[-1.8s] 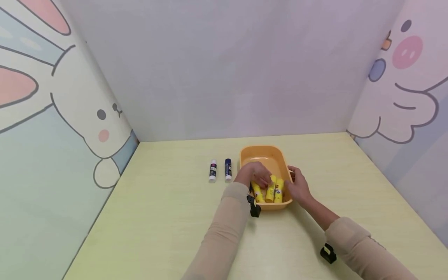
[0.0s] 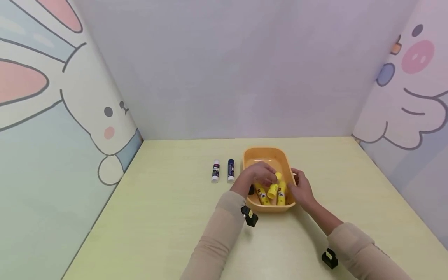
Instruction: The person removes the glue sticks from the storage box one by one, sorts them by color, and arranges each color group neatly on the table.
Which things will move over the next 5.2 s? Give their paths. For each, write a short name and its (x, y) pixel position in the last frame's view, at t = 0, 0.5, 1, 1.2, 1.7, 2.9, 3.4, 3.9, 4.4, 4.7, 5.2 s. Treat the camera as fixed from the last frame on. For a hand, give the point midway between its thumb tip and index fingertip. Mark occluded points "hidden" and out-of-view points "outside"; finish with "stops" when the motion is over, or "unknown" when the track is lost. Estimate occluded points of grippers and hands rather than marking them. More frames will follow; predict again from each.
yellow glue stick: (274, 185) (274, 187) (270, 186) (267, 185) (265, 185) (242, 188) (234, 194) (230, 198) stops
left hand: (280, 180) (280, 181) (275, 179) (272, 178) (269, 178) (242, 181) (234, 187) (230, 192) stops

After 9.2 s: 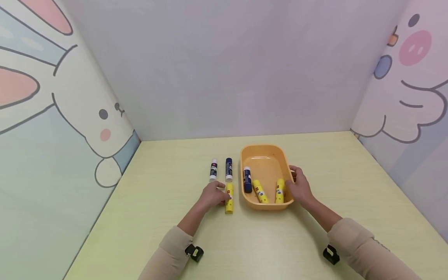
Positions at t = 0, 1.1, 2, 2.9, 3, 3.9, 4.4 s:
yellow glue stick: (229, 198) (231, 198) (232, 207) stops
left hand: (228, 195) (230, 190) (246, 169) (274, 174) (276, 175) (282, 184) (283, 186)

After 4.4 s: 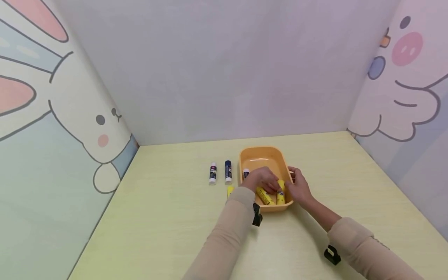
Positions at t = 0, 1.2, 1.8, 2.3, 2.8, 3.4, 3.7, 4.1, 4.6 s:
yellow glue stick: (281, 192) (274, 189) (271, 187) (265, 187) (262, 187) (259, 189) (256, 191) (249, 193) (241, 198)
left hand: (282, 187) (278, 183) (274, 180) (268, 180) (265, 180) (261, 181) (257, 183) (251, 185) (242, 190)

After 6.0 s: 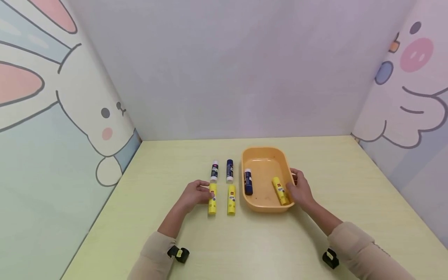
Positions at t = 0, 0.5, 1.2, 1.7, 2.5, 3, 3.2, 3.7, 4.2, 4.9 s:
yellow glue stick: (212, 199) (212, 199) (211, 199) (211, 199) (214, 199) (217, 199) (220, 199) (225, 197) stops
left hand: (212, 191) (211, 192) (211, 192) (209, 192) (211, 194) (213, 192) (214, 192) (222, 181) (241, 168) (266, 171)

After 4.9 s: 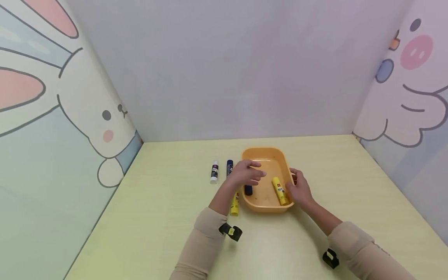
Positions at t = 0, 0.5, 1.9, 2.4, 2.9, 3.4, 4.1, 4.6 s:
yellow glue stick: (280, 191) (280, 191) (282, 193) (283, 191) (282, 192) (277, 189) (272, 188) (267, 191)
left hand: (265, 171) (275, 175) (281, 185) (284, 187) (284, 188) (279, 183) (276, 183) (271, 185)

